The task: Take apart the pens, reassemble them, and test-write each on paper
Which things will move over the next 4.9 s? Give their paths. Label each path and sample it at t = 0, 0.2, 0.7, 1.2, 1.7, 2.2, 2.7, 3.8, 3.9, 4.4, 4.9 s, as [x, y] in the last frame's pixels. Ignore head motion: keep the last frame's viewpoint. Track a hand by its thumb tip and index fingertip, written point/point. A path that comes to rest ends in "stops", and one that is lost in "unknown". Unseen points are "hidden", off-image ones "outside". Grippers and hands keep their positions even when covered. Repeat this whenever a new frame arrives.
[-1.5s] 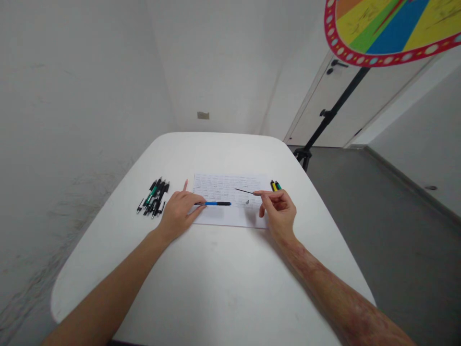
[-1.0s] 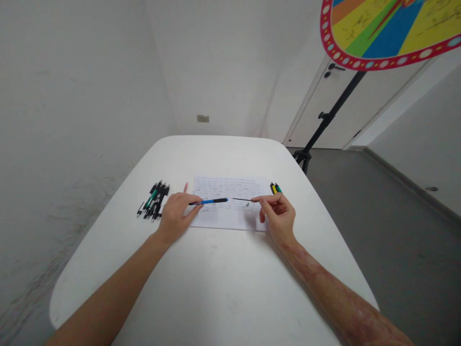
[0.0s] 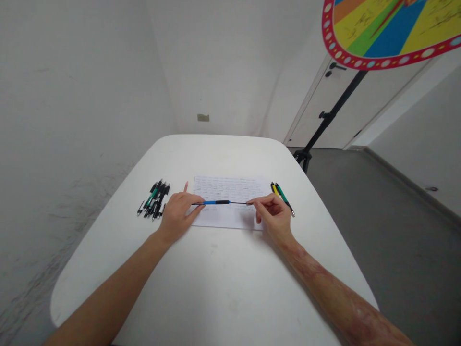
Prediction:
blue pen with black grip: [211, 203] [218, 210] [219, 212] [216, 205] [217, 206] [218, 208] [221, 212] [223, 212] [223, 212] [223, 214] [225, 217]
thin dark ink refill: [243, 203] [231, 211] hidden hidden hidden hidden hidden hidden hidden hidden hidden
silver pen tip cone: hidden hidden hidden [249, 203] [244, 204] [240, 206] [242, 211] hidden hidden hidden hidden
left hand: [202, 205]/[203, 203] [208, 210]/[209, 209] [212, 213]/[212, 213] [208, 209]/[208, 207] [208, 209]/[209, 208] [210, 212]/[211, 210] [212, 214]/[213, 213] [215, 214]/[214, 211] [214, 214]/[214, 211] [215, 216]/[214, 211] [217, 219]/[214, 212]
right hand: [255, 202]/[258, 207] [239, 211]/[241, 212] [240, 209]/[241, 214] [246, 205]/[247, 200] [246, 205]/[244, 206] [244, 208]/[242, 208] [241, 208]/[243, 218] [243, 207]/[247, 221] [243, 208]/[247, 218] [241, 211]/[251, 224] [232, 219]/[225, 216]

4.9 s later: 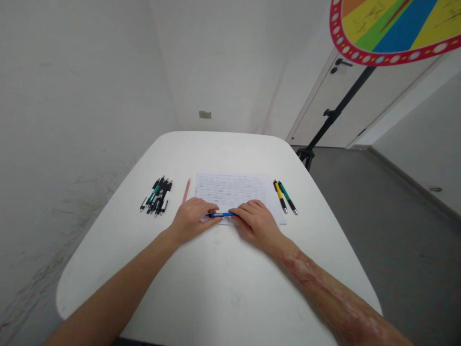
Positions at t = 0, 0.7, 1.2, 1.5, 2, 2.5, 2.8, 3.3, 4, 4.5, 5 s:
blue pen with black grip: [228, 214] [272, 183] [265, 187] [266, 188] [266, 187] [264, 187] [263, 190] [241, 196] [238, 203] stops
left hand: [220, 217]/[217, 210] [215, 229]/[219, 204] [215, 225]/[216, 205] [215, 224]/[214, 205] [214, 223]/[213, 204] [214, 223]/[214, 203] [214, 223]/[213, 203] [209, 216]/[212, 202] stops
right hand: [235, 217]/[228, 213] [289, 167]/[273, 190] [286, 167]/[273, 192] [284, 168]/[274, 191] [281, 170]/[274, 192] [278, 170]/[272, 192] [265, 168]/[265, 189] [234, 187]/[227, 194] [225, 203]/[229, 207] stops

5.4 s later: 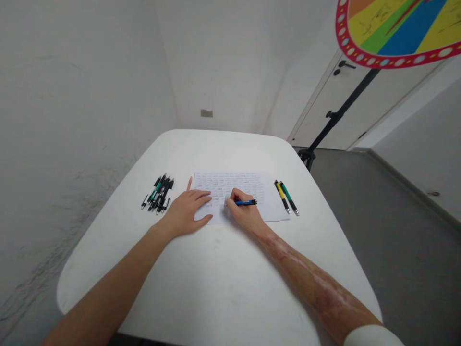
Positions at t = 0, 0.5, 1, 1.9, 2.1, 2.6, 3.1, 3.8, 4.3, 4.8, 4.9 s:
blue pen with black grip: [241, 204] [243, 202] [243, 202] [265, 202] [273, 195] [296, 180] [295, 197] stops
left hand: [210, 216]/[213, 201] [210, 215]/[214, 201] [210, 215]/[214, 201] [210, 215]/[214, 201] [210, 215]/[214, 201] [209, 215]/[214, 201] [209, 216]/[214, 201] [178, 188]/[170, 190] [172, 194]/[166, 197] [182, 193]/[175, 196] [187, 196]/[179, 199]
right hand: [230, 201]/[235, 206] [232, 199]/[237, 205] [233, 200]/[238, 205] [263, 207]/[249, 193] [280, 200]/[254, 188] [289, 182]/[284, 185] [293, 196]/[298, 205] [293, 194]/[299, 202] stops

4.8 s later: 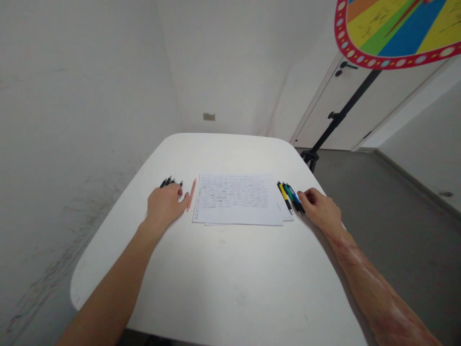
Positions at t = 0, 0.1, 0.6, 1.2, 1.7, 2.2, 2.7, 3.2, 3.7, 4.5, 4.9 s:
pink pen barrel: [192, 195] [192, 195] [193, 189] [231, 209] [237, 209] [237, 209] [235, 208] [233, 211] [231, 214] stops
pink pen tip cone: [194, 181] [194, 181] [202, 173] [249, 208] [254, 208] [253, 208] [254, 207] [250, 211] [248, 212] stops
left hand: [187, 194]/[180, 198] [191, 197]/[184, 200] [188, 195]/[186, 198] [219, 213]/[217, 213] [221, 213]/[218, 213] [221, 214]/[219, 214] [222, 212]/[220, 209] [221, 214]/[220, 215] [223, 218]/[221, 215] [224, 218]/[222, 217] [221, 214]/[218, 219]
right hand: [298, 193]/[303, 201] [298, 193]/[303, 201] [302, 188]/[306, 195] [250, 206]/[253, 218] [253, 205]/[259, 218] [253, 207]/[259, 219] [254, 206]/[258, 218] [251, 209]/[254, 219] [249, 212]/[249, 219] [247, 213]/[245, 219] [247, 211]/[244, 216]

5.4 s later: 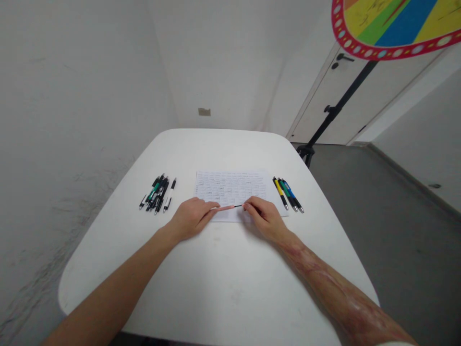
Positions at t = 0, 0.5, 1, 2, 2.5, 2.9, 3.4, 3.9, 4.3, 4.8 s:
pink pen barrel: [218, 210] [212, 217] hidden hidden hidden hidden hidden [197, 209] [195, 218] hidden
pink pen tip cone: [245, 205] [233, 213] [229, 215] [242, 202] [243, 207] stops
black and clear ink refill: [237, 206] [232, 210] [226, 215] [213, 207] [219, 211] [227, 215] [229, 212] [252, 195] [247, 198] [246, 199]
left hand: [215, 212]/[217, 209] [226, 218]/[214, 215] [225, 218]/[218, 218] [213, 208]/[209, 212] [219, 211]/[212, 216] [226, 216]/[218, 221] [225, 216]/[217, 219] [207, 199]/[203, 204] [201, 194]/[194, 201] [216, 207]/[211, 206]
right hand: [246, 205]/[246, 214] [235, 215]/[232, 218] [232, 217]/[228, 219] [244, 202]/[243, 203] [242, 205]/[238, 202] [232, 217]/[228, 215] [239, 209]/[237, 210] [256, 195]/[254, 198] [250, 196]/[250, 200] [248, 198]/[248, 201]

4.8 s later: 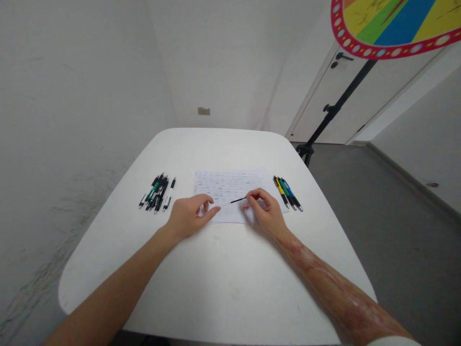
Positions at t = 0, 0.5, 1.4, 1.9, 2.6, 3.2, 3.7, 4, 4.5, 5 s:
pink pen barrel: hidden hidden [191, 220] [192, 219] [196, 199] stops
black and clear ink refill: [246, 198] [213, 201] [212, 206] [212, 206] [212, 202] [212, 199] [222, 212] [224, 214] [223, 213] [240, 202]
left hand: [216, 206]/[211, 205] [208, 209]/[204, 214] [196, 198]/[191, 204] [195, 194]/[190, 199] [215, 203]/[208, 204] [213, 200]/[210, 201] [218, 212]/[218, 214] [220, 213]/[220, 215] [221, 212]/[221, 214] [200, 202]/[189, 205]
right hand: [248, 197]/[248, 200] [244, 201]/[246, 204] [255, 197]/[254, 203] [258, 194]/[258, 197] [238, 205]/[239, 204] [237, 198]/[237, 197] [242, 199]/[242, 200] [238, 202]/[239, 202] [230, 209]/[230, 207] [235, 203]/[237, 204]

